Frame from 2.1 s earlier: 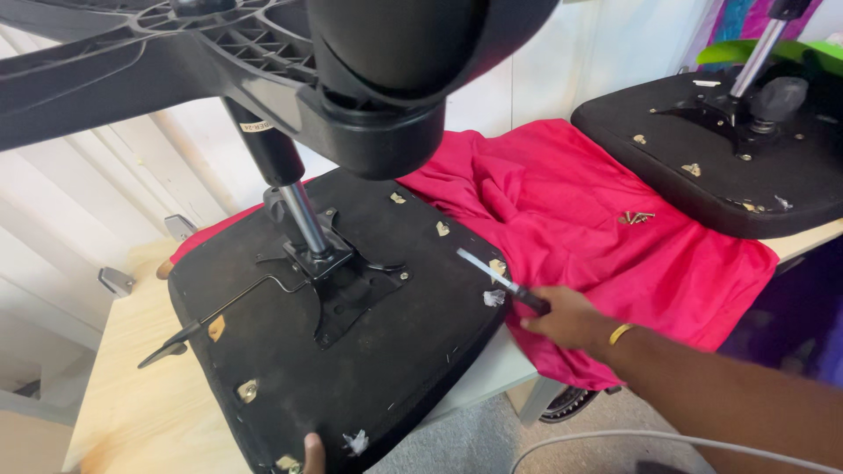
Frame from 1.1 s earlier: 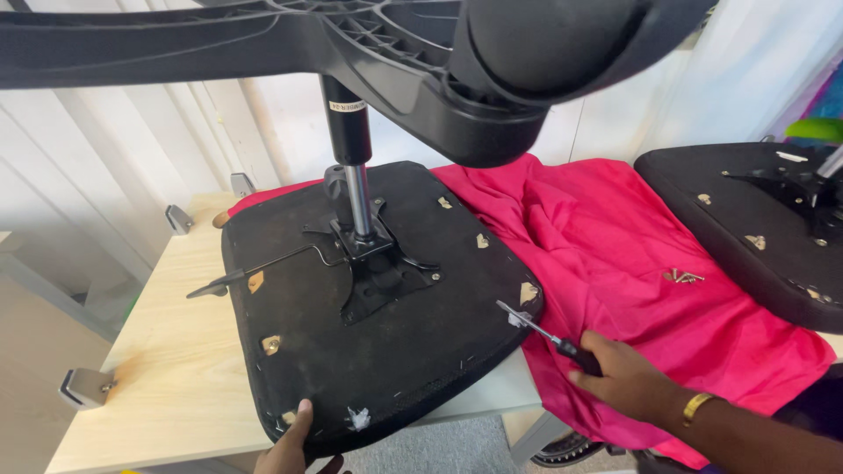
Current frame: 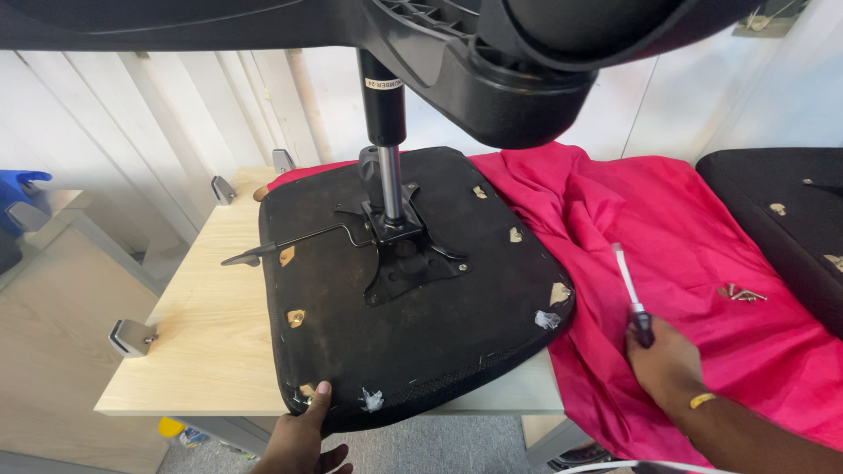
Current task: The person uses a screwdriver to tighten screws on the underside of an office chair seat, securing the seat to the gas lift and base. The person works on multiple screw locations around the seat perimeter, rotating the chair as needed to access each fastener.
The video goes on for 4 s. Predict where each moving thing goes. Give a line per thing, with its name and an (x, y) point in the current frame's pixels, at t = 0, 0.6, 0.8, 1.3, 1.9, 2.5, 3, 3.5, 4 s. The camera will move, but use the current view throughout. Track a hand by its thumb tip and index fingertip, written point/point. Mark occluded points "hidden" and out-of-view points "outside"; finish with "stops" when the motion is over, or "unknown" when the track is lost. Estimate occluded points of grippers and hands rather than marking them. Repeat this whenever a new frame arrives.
black-handled screwdriver: (636, 305) (611, 325) (613, 324) (688, 310) (538, 375) (348, 352) (357, 329) (397, 348) (443, 323)
left hand: (327, 385)/(321, 399) (335, 383)/(313, 401) (337, 398)/(313, 404) (341, 414)/(316, 409) (339, 405)/(315, 422) (345, 369)/(352, 371) (327, 324)/(325, 321) (262, 309)/(266, 297) (279, 330)/(290, 289)
right hand: (630, 333)/(639, 327) (621, 344)/(620, 331) (620, 346)/(623, 337) (658, 334)/(672, 334) (529, 391)/(528, 372) (341, 385)/(343, 376) (359, 365)/(360, 348) (410, 363)/(420, 347) (418, 382)/(459, 351)

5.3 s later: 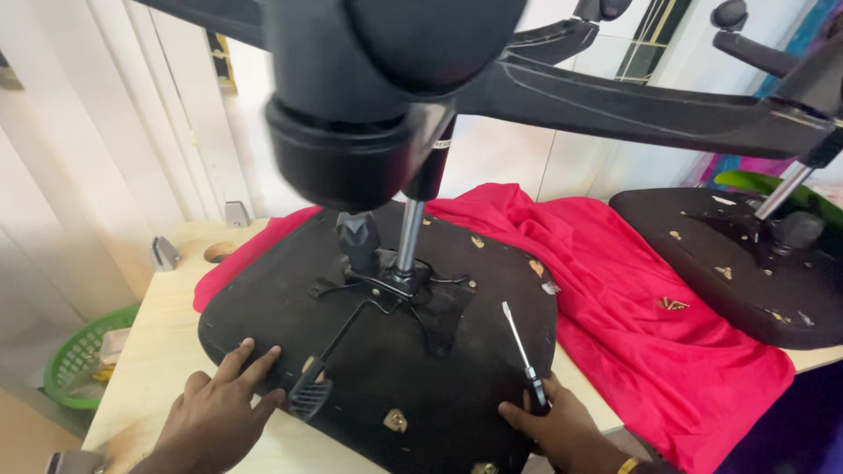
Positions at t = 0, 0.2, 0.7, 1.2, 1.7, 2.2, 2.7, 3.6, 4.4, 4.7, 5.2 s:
black office chair with wheeled base: (402, 279) (398, 284) (401, 290) (396, 292) (398, 294) stops
black-handled screwdriver: (529, 370) (534, 355) (552, 363) (544, 366) (552, 355) (553, 346) (554, 344) (536, 419) (448, 390) (437, 391) (416, 387)
left hand: (277, 399)/(272, 353) (279, 442)/(283, 371) (274, 399)/(254, 362) (257, 422)/(234, 375) (265, 420)/(243, 397) (266, 444)/(245, 440) (271, 463)/(246, 453) (356, 430)/(368, 401) (385, 425)/(382, 401) (382, 430)/(389, 407) (378, 436)/(384, 435)
right hand: (503, 412)/(525, 400) (515, 395)/(537, 388) (538, 384)/(557, 382) (538, 382)/(554, 386) (544, 370)/(558, 372) (547, 363)/(568, 364) (549, 359)/(572, 364) (532, 464)/(556, 427) (485, 417)/(481, 395) (465, 402)/(466, 378) (432, 387)/(437, 372)

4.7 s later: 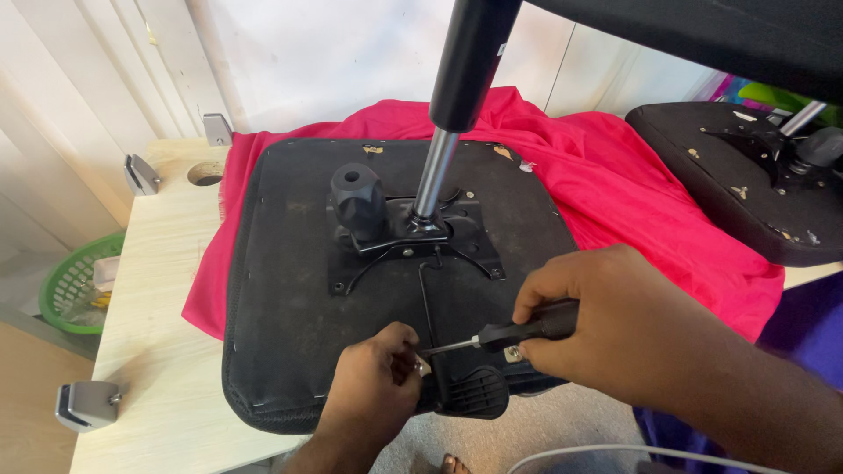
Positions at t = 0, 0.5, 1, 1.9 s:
black-handled screwdriver: (490, 338) (468, 336) (450, 328) (465, 338)
left hand: (413, 367)/(419, 344) (408, 372)/(414, 371) (419, 367)/(423, 358) (424, 376)/(423, 359)
right hand: (527, 353)/(525, 324) (491, 338)/(490, 317) (472, 325)/(469, 307) (492, 328)/(480, 302)

